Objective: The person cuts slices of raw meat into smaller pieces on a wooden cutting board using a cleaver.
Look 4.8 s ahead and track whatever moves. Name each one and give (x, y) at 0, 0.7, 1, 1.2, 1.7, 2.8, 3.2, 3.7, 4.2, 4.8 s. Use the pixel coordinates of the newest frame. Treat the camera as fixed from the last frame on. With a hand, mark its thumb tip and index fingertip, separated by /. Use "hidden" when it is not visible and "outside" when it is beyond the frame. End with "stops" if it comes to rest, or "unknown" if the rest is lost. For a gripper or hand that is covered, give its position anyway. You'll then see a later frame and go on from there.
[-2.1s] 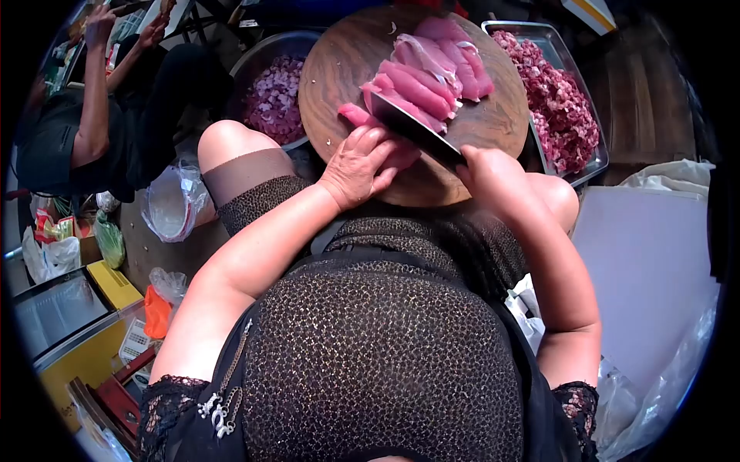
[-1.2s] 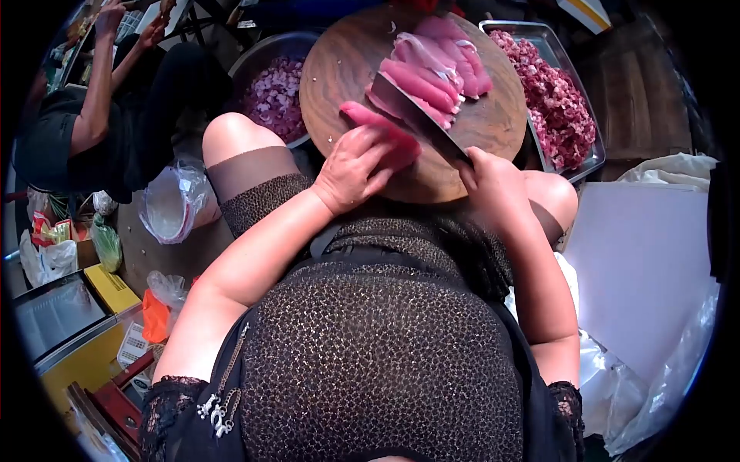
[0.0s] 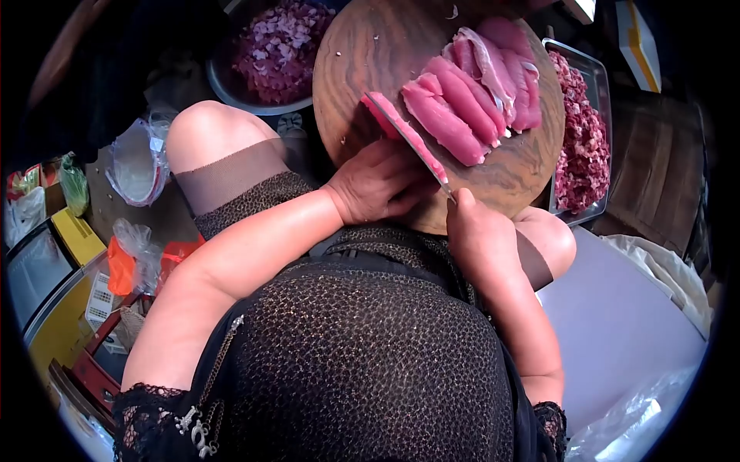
cleaver: (414, 151) (426, 109) (459, 195) (434, 157) (440, 71) (417, 66) (429, 138) (443, 97) (434, 198) (395, 131)
chunk of raw meat: (397, 136) (412, 156) (411, 150) (409, 148) (416, 159) (419, 163) (414, 149) (418, 172) (421, 173) (410, 151)
left hand: (423, 191)/(434, 166) (413, 197)/(422, 174) (415, 193)/(430, 174) (413, 193)/(428, 170) (415, 199)/(425, 176) (416, 198)/(435, 180) (419, 198)/(436, 176) (409, 199)/(418, 184) (425, 197)/(440, 187) (421, 194)/(439, 178)
right hand: (454, 205)/(462, 209) (465, 179)/(476, 175) (486, 245)/(492, 247) (473, 218)/(474, 215) (471, 143)/(479, 128) (447, 126)/(455, 108) (462, 200)/(462, 199) (470, 169)/(477, 148) (473, 255)/(476, 255) (442, 184)/(444, 174)

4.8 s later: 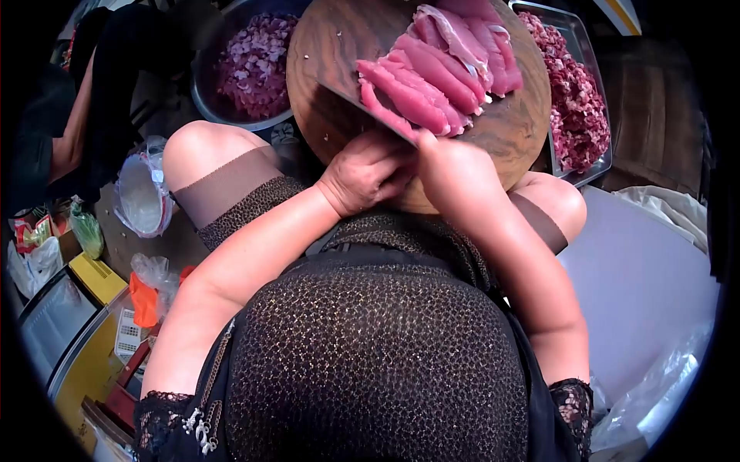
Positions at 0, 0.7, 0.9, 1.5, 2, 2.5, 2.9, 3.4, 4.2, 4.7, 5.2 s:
cleaver: (370, 115) (446, 164) (380, 113) (438, 179) (427, 172) (350, 99) (415, 100) (368, 89) (435, 165) (396, 129) (423, 124)
chunk of raw meat: (387, 132) (402, 149) (403, 150) (405, 155) (404, 146) (403, 146) (402, 145) (412, 157) (403, 148) (407, 146) (410, 144)
left hand: (408, 173)/(421, 152) (411, 176)/(425, 162) (410, 174)/(421, 159) (415, 180)/(426, 174) (416, 167)/(432, 154) (408, 170)/(416, 156) (409, 172)/(421, 159) (411, 172)/(419, 158) (417, 167)/(428, 151) stops
right hand: (427, 159)/(428, 149) (489, 218)/(492, 213) (435, 158)/(438, 154) (484, 226)/(488, 226) (481, 228)/(484, 224) (415, 141)/(419, 140) (465, 162)/(470, 157) (421, 135)/(428, 131) (486, 215)/(490, 214) (461, 174)/(461, 173) (473, 176)/(482, 167)

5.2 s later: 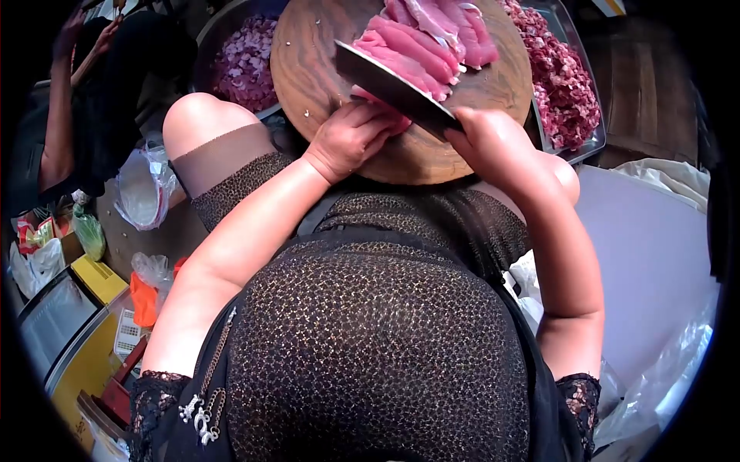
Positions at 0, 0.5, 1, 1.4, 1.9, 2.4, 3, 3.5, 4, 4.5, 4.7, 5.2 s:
cleaver: (395, 89) (368, 85) (424, 125) (421, 137) (416, 123) (421, 126) (402, 113) (333, 42) (473, 48) (512, 75) (493, 55) (492, 61)
chunk of raw meat: (386, 112) (387, 115) (388, 118) (386, 123) (386, 120) (389, 123) (392, 127) (394, 119) (376, 126) stops
pile of raw meat slices: (425, 43) (425, 43) (425, 43) (425, 43) (425, 43) (425, 43) (425, 43) (425, 43) (425, 43) (430, 22) (422, 9) (424, 1)
left hand: (386, 131)/(400, 119) (389, 136)/(400, 126) (381, 136)/(395, 130) (388, 134)/(399, 126) (392, 130)/(402, 113) (386, 127)/(395, 121) (387, 130)/(400, 120) (387, 134)/(383, 122) (367, 142)/(375, 133) (402, 80)/(440, 72) (409, 70)/(442, 63) (416, 50)/(432, 16)
right hand: (449, 134)/(458, 127) (422, 126)/(426, 129) (473, 169)/(477, 168) (473, 183)/(479, 180) (477, 165)/(483, 162) (482, 168)/(488, 166) (460, 152)/(468, 153) (386, 74)/(390, 65) (479, 110)/(479, 112) (507, 106)/(504, 105) (490, 96)/(486, 96) (489, 89)/(492, 96)

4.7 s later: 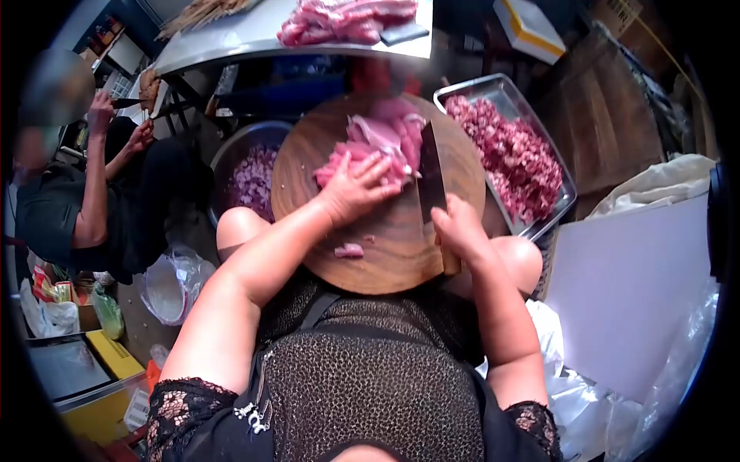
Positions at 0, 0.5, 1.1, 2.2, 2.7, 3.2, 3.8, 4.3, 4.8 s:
cleaver: (431, 173) (432, 178) (438, 204) (388, 228) (398, 242) (432, 217) (370, 250) (358, 192) (365, 241)
chunk of raw meat: (349, 251) (349, 251) (360, 231) (367, 234) hidden hidden hidden hidden hidden
left hand: (375, 199)/(397, 189) (374, 185)/(381, 152) (350, 237)/(349, 233) (364, 245)/(370, 230) (351, 192)/(347, 181) (355, 239)/(342, 242) (358, 246)/(369, 238) (358, 248)/(367, 243) (360, 247)/(364, 241)
right hand: (434, 209)/(433, 209) (434, 202)/(439, 207) (440, 242)/(436, 239) (427, 257)/(433, 253) (431, 277)/(437, 275) (447, 252)/(447, 255) (412, 281)/(413, 275) (389, 230)/(396, 229) (410, 277)/(414, 279)

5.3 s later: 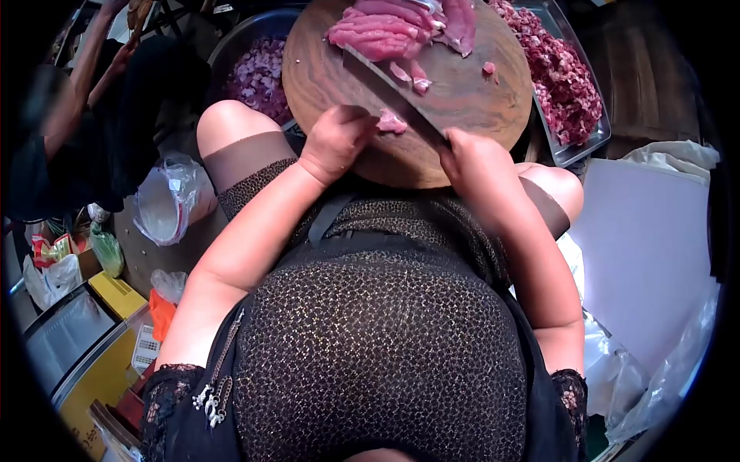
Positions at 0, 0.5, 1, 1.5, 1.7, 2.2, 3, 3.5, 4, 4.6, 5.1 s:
cleaver: (397, 97) (375, 89) (460, 122) (470, 97) (470, 98) (424, 117) (388, 69) (400, 118) (396, 124) (395, 107) (374, 78)
small scrap of raw meat: (391, 121) (432, 106) (471, 94) stops
raw meat slice: hidden hidden hidden (390, 59) (393, 69) (399, 111) (400, 109) (396, 109) (389, 115) (384, 117) (373, 130)
left hand: (369, 127)/(376, 120) (396, 143)/(398, 133) (382, 53)/(380, 44) (383, 64)/(375, 62) (392, 63)/(389, 58) (390, 126)/(401, 117) (394, 125)/(402, 115) (389, 127)/(408, 112) (379, 131)/(394, 121) (380, 135)/(387, 126) (362, 121)/(366, 114)
right hand: (450, 151)/(452, 152) (426, 132)/(429, 134) (500, 172)/(500, 172) (495, 142)/(500, 146) (493, 144)/(499, 146) (460, 171)/(461, 158) (430, 112)/(434, 109) (446, 163)/(447, 163) (443, 165)/(447, 161) (444, 151)/(449, 148) (415, 127)/(424, 126)

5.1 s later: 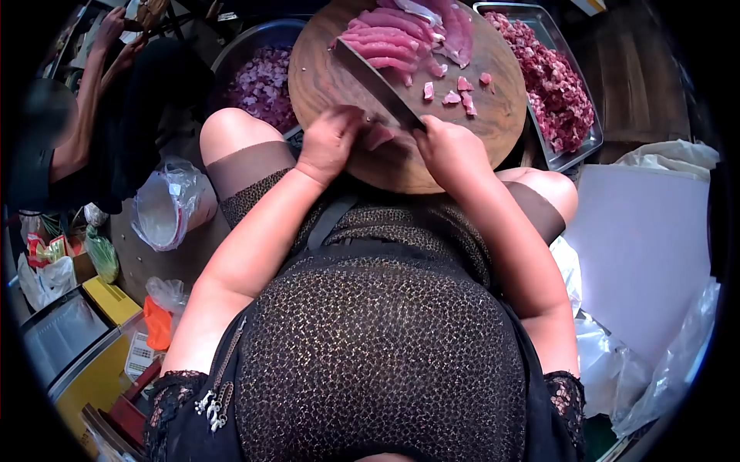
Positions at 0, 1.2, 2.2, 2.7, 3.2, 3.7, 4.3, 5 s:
cleaver: (379, 85) (359, 106) (469, 110) (413, 127) (392, 76) (410, 116) (404, 127) (402, 134)
raw meat slice: (377, 136) (393, 114) hidden hidden hidden hidden hidden hidden
raw meat slice: (391, 64) (391, 64) (392, 116) (401, 114) (404, 113) (397, 109) (396, 114) (391, 119)
left hand: (366, 127)/(370, 121) (385, 155)/(387, 144) (385, 118)/(376, 106) (393, 131)/(411, 119) (398, 130)/(404, 121) (392, 129)/(404, 118) (392, 132)/(404, 115) (387, 138)/(400, 125)
right hand: (418, 132)/(426, 132) (412, 144)/(413, 144) (489, 152)/(489, 156) (458, 171)/(461, 168) (431, 118)/(438, 121) (455, 158)/(461, 159) (457, 175)/(459, 174) (448, 170)/(453, 172)

